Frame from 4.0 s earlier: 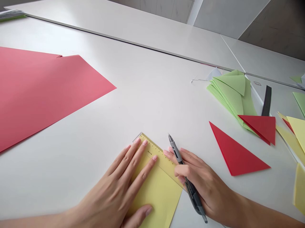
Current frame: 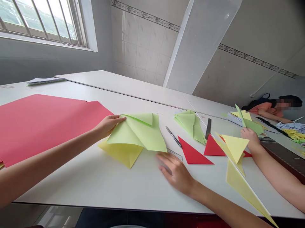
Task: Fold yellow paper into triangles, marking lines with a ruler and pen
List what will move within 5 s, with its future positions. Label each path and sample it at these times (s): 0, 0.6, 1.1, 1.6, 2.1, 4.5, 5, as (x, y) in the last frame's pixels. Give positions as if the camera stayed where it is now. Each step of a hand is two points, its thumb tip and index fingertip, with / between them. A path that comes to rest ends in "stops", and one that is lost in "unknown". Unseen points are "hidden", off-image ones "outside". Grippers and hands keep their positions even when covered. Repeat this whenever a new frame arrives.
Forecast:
clear plastic ruler: (169, 152) (174, 163) (182, 172) (198, 185) (192, 152) hidden hidden
light green folded paper sheet: (139, 133) (123, 163) (128, 164) (131, 162) (137, 149) (126, 148) (126, 148)
left hand: (129, 117)/(128, 121) (110, 139)/(108, 132) (113, 140)/(120, 140) (116, 141)/(122, 137) (125, 150)/(126, 135) (137, 172)/(142, 148) unknown
right hand: (159, 169)/(154, 155) (182, 190)/(182, 169) (195, 214)/(195, 182) (221, 212)/(205, 191) (210, 195)/(199, 175) unknown

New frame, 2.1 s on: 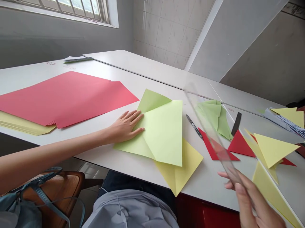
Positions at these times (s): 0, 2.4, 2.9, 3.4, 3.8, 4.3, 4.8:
clear plastic ruler: (217, 142) hidden hidden hidden (159, 172) (157, 170) (157, 170)
left hand: (144, 128)/(144, 115) (154, 150)/(159, 130) unknown

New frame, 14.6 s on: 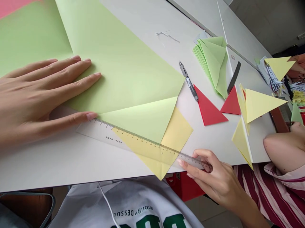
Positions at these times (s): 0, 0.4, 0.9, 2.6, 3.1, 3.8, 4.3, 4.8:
yellow creased paper square: (160, 146) (160, 146) (160, 146) (160, 146) (160, 146) (150, 132) (133, 103) (137, 105)
clear plastic ruler: (145, 149) (148, 147) (201, 113) (195, 103) (195, 103) (199, 100) (205, 97) (221, 107)
light green folded paper sheet: hidden (102, 71) (115, 88) hidden (255, 111) stops
right hand: (195, 167)/(181, 162) (194, 169)/(179, 161) (209, 136)/(212, 123) unknown

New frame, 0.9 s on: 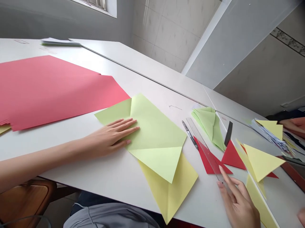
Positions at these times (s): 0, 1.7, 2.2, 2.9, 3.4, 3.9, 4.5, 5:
yellow creased paper square: (169, 184) (169, 184) (169, 184) (164, 168) (157, 143) (159, 144) (160, 148) (159, 152)
clear plastic ruler: (213, 161) (205, 150) (205, 150) (207, 147) (212, 146) (217, 153) stops
light green folded paper sheet: (148, 132) hidden (267, 167) stops

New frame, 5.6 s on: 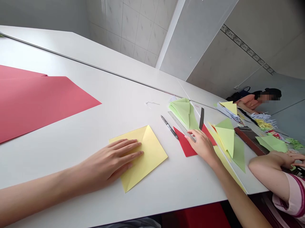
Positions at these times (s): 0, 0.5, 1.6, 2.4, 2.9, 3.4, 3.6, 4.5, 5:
yellow creased paper square: (139, 157) (142, 151) stops
clear plastic ruler: (188, 133) (190, 134) (162, 152) (163, 143) (161, 144) (162, 153) (163, 155) (156, 146) (156, 171)
left hand: (131, 163)/(147, 154) (134, 181)/(148, 159) (140, 161)/(145, 158) (144, 151)/(148, 131) (143, 150)/(150, 134) (129, 187)/(147, 162) (124, 200)/(144, 172) (126, 193)/(140, 169) (126, 200)/(141, 170)
right hand: (187, 135)/(187, 134) (189, 138)/(191, 137) (171, 171)/(162, 156) (172, 163)/(163, 151) (172, 164)/(164, 152) (173, 170)/(164, 155) (172, 170)/(163, 156) (170, 158)/(159, 148) (169, 181)/(155, 169)

